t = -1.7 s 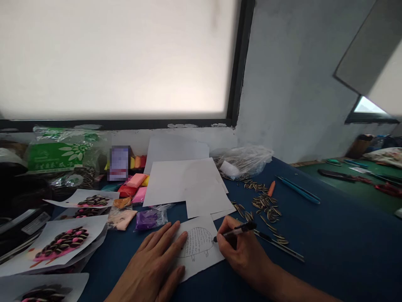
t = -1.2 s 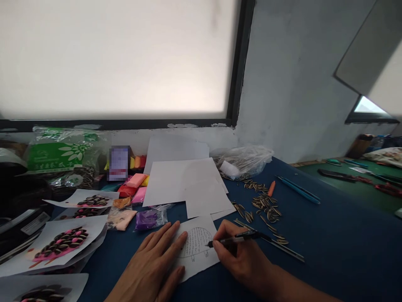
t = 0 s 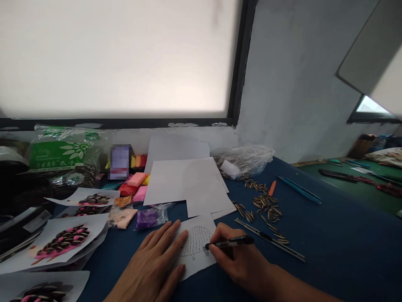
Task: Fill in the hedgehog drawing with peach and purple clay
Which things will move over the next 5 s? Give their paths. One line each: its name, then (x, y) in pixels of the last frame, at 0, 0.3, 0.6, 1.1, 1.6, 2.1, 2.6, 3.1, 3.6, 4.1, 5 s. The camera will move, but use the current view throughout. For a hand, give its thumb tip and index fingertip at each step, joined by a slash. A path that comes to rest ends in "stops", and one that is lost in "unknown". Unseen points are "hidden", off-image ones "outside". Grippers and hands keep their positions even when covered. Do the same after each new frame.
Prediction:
right hand: (211, 245)/(215, 250) (211, 246)/(215, 251) (213, 240)/(219, 247) (212, 240)/(216, 247) (212, 241)/(217, 247) (212, 242)/(217, 246) (214, 238)/(219, 245) (214, 237)/(219, 245) (214, 240)/(219, 247) (214, 239)/(219, 245) (214, 242)/(219, 248)

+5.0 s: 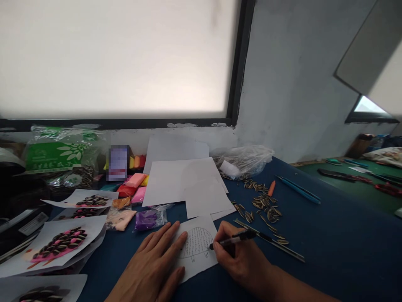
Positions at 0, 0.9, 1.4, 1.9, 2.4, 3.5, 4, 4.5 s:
black pen: (233, 240) (234, 236) (234, 237) (234, 237) (236, 232) (243, 214) (242, 220) (242, 228)
left hand: (181, 266)/(189, 234) (180, 266)/(189, 233) (181, 262)/(188, 232) (184, 265)/(189, 234) (183, 266)/(189, 234) (181, 265)/(188, 232) (168, 245)/(179, 220) (163, 250)/(175, 235)
right hand: (214, 244)/(219, 249) (215, 238)/(220, 245) (215, 240)/(221, 246) (216, 241)/(221, 247) (218, 236)/(222, 242) (239, 223)/(254, 230) (248, 241)/(267, 241) (249, 242)/(269, 243)

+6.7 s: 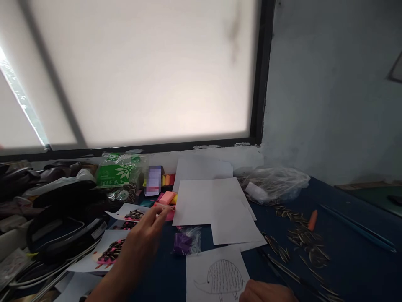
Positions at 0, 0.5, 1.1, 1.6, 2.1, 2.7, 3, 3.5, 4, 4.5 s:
bag of peach clay: hidden (195, 237) (191, 232) (211, 260) (222, 284) (220, 292) (221, 295) (219, 300) (221, 298) (223, 291)
paper with hedgehog drawing: hidden hidden (215, 279) (216, 292) (225, 298) stops
left hand: (149, 226)/(170, 208) (189, 235)/(191, 220) (190, 229)/(187, 219) (205, 248)/(202, 248) (224, 275)/(221, 259) (226, 275)/(224, 282) (236, 292)/(218, 291) (239, 300)/(228, 295) (235, 294)/(228, 301) (235, 284)/(232, 287)

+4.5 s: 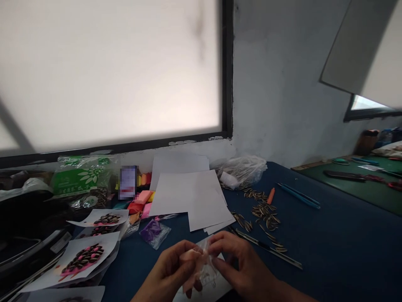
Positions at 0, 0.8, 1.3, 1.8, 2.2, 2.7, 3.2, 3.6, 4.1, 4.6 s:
bag of peach clay: (195, 263) (192, 267) (194, 268) (194, 270) (195, 273) (195, 276) (196, 272) (196, 273) (200, 267) (197, 271)
left hand: (202, 253)/(204, 258) (195, 247)/(197, 262) (208, 265)/(200, 273) (204, 254)/(201, 272) (198, 259)/(202, 253) (194, 252)/(199, 248) (202, 279)/(203, 249) (200, 280)/(203, 245) (206, 266)/(206, 258) (204, 263)/(192, 272)
right hand: (210, 263)/(205, 263) (205, 253)/(202, 259) (203, 273)/(200, 272) (209, 275)/(209, 279) (210, 275)/(201, 284) (211, 278)/(202, 280) (211, 272)/(205, 274) (212, 280)/(205, 281) (214, 267)/(211, 272) (209, 278)/(208, 276)

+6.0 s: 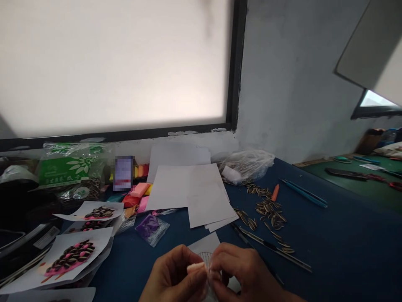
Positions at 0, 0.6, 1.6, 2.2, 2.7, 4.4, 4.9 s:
bag of peach clay: (199, 273) (197, 276) (187, 268) (183, 267) (155, 230) (149, 228) (149, 228)
small piece of peach clay: hidden hidden (225, 257) (226, 260) (220, 260) hidden (203, 271)
left hand: (209, 268)/(202, 274) (210, 270)/(198, 270) (204, 261)/(199, 252) (197, 251)/(192, 252) (158, 223)/(166, 220) unknown
right hand: (214, 278)/(214, 288) (216, 280)/(215, 292) (224, 251)/(218, 260) (219, 240)/(219, 263) (208, 262)/(206, 260) (211, 280)/(202, 242) (210, 265)/(208, 274)

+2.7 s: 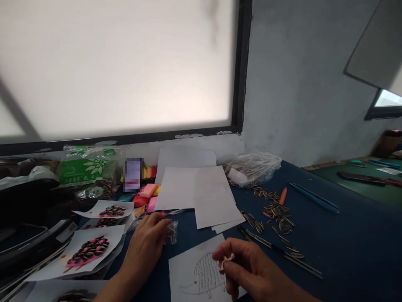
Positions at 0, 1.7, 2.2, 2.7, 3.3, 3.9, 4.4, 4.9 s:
small piece of peach clay: (227, 261) hidden (210, 270) (216, 281) (213, 288) (216, 287) (211, 283) (212, 290)
right hand: (215, 261)/(213, 261) (218, 279)/(209, 242) (218, 264)/(215, 273) (212, 274)/(220, 277) (215, 279)/(221, 294) (214, 286)/(215, 296) (214, 279)/(218, 294) (211, 284)/(217, 300)

